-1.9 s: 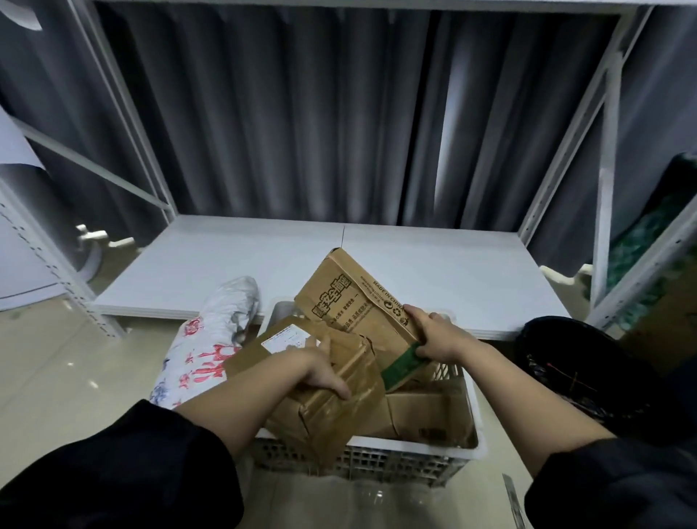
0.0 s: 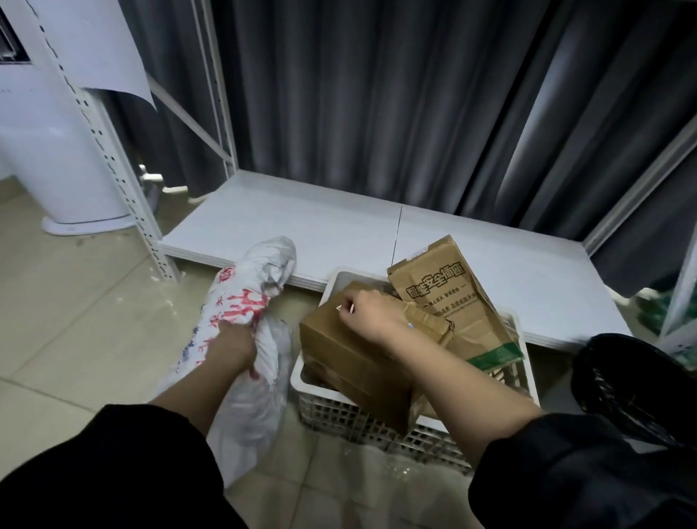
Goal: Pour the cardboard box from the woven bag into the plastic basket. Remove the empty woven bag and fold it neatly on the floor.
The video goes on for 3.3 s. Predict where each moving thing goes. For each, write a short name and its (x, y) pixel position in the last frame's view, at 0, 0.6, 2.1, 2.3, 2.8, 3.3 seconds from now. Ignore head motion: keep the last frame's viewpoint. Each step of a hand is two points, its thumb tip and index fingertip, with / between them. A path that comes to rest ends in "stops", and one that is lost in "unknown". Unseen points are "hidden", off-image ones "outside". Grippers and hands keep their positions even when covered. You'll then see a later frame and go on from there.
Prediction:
white woven bag with red and blue print: (237, 349) (220, 277) (276, 190) (323, 126) (402, 122) (414, 197)
taped cardboard box with white label: (370, 358) (389, 382) stops
left hand: (260, 362)/(236, 328) (248, 137)/(246, 144) outside outside outside outside
right hand: (344, 304)/(345, 308) (294, 307)/(319, 230) (443, 67)/outside outside outside outside

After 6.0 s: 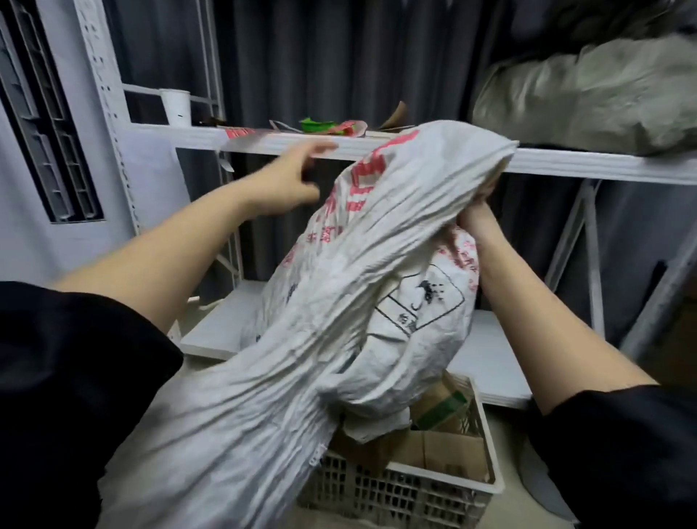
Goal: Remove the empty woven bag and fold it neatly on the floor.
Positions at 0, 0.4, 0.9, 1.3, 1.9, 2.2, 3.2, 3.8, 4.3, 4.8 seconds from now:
white woven bag with red and blue print: (332, 316) (404, 319) (400, 308) (385, 301) (353, 300) (359, 310) (402, 345) (400, 345) (391, 293) (393, 280)
left hand: (319, 197)/(337, 158) (370, 227)/(366, 217) (345, 163)/(345, 169) (326, 127)/(330, 145) (278, 128)/(283, 140) (305, 137)/(298, 148) (319, 207)/(299, 210) (325, 229)/(331, 239) (236, 116)/(235, 128) (331, 175)/(284, 140)

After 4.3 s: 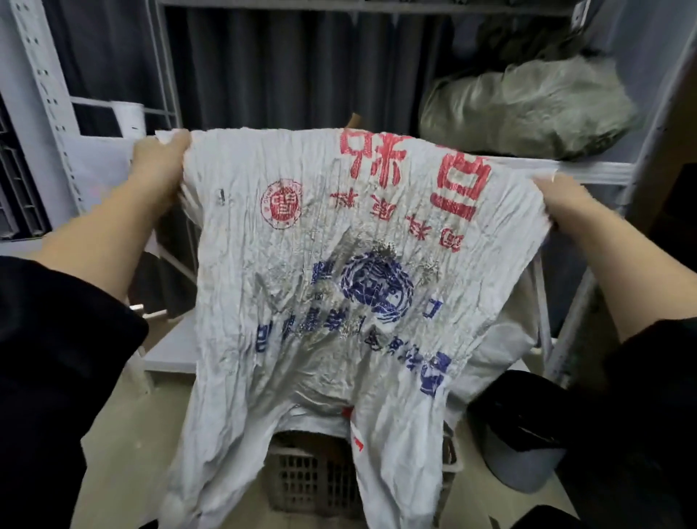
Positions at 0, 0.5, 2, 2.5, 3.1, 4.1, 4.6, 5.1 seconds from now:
white woven bag with red and blue print: (343, 289) (346, 277) (348, 298) (341, 290) (348, 295) (317, 248) (297, 269) (306, 299)
left hand: (188, 131)/(188, 142) (281, 183)/(237, 152) (187, 156)/(186, 169) (231, 178)/(172, 109) (365, 165)/(332, 96) (268, 173)/(265, 164) (187, 189)/(196, 192) (185, 245)/(179, 251)
right hand: (519, 182)/(511, 186) (469, 232)/(497, 214) (548, 198)/(559, 185) (484, 200)/(523, 166) (366, 188)/(407, 134) (316, 389)/(306, 359) (391, 331)/(365, 334) (376, 320)/(372, 319)

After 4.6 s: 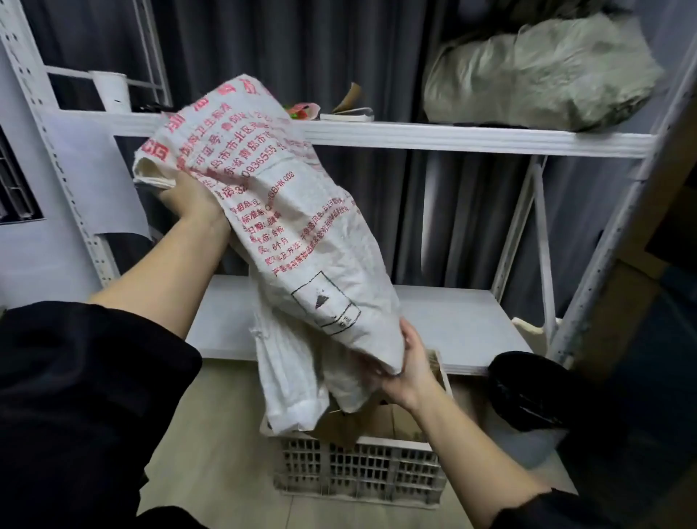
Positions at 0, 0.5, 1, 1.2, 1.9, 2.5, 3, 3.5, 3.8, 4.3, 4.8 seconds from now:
white woven bag with red and blue print: (294, 251) (304, 283) (301, 291) (307, 296) (333, 292) (358, 300) (361, 296) (344, 300) (353, 311) (323, 320) (307, 344)
left hand: (171, 164)/(181, 168) (171, 226)/(167, 233) (159, 206)/(173, 215) (184, 204)/(186, 208) (265, 195)/(276, 184) (290, 199)/(334, 222) (299, 259)/(310, 255) (286, 221)/(300, 231) (295, 257)/(300, 247) (326, 236)/(335, 230) (337, 220)/(339, 224)
right hand: (394, 315)/(367, 319) (379, 305)/(374, 304) (417, 366)/(410, 369) (404, 432)/(391, 424) (380, 262)/(405, 231) (416, 240)/(413, 235) (426, 233)/(418, 237) (416, 265)/(410, 256) (425, 262)/(422, 257) (355, 280)/(363, 198) (343, 282)/(342, 265)

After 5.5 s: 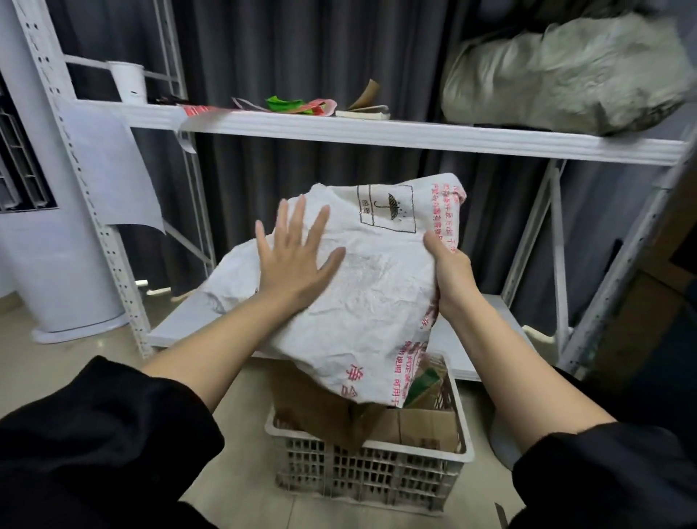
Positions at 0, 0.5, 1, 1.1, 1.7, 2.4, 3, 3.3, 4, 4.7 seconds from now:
white woven bag with red and blue print: (354, 289) (294, 278) (180, 342) (172, 364) (198, 434) (220, 435) (207, 445) (206, 443) (195, 448) (180, 439)
left hand: (341, 247)/(326, 206) (250, 269)/(252, 261) (133, 325)/(147, 335) (125, 343)/(119, 362) (164, 422)/(156, 416) (210, 442)/(213, 437) (201, 459)/(188, 452) (209, 400)/(190, 415) (195, 467)/(190, 443) (181, 461)/(165, 451)
right hand: (422, 235)/(416, 242) (348, 233)/(325, 241) (219, 294)/(208, 306) (208, 311)/(204, 325) (225, 392)/(225, 406) (227, 447)/(239, 435) (219, 473)/(225, 441) (220, 473)/(225, 441) (222, 487)/(221, 455) (209, 461)/(214, 442)

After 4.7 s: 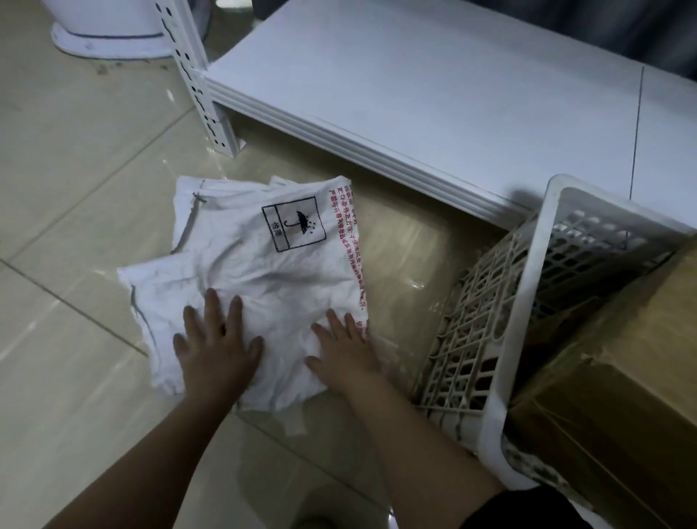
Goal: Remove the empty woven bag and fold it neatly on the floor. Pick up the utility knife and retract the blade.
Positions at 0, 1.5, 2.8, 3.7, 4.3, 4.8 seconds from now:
white woven bag with red and blue print: (259, 292) (283, 312) stops

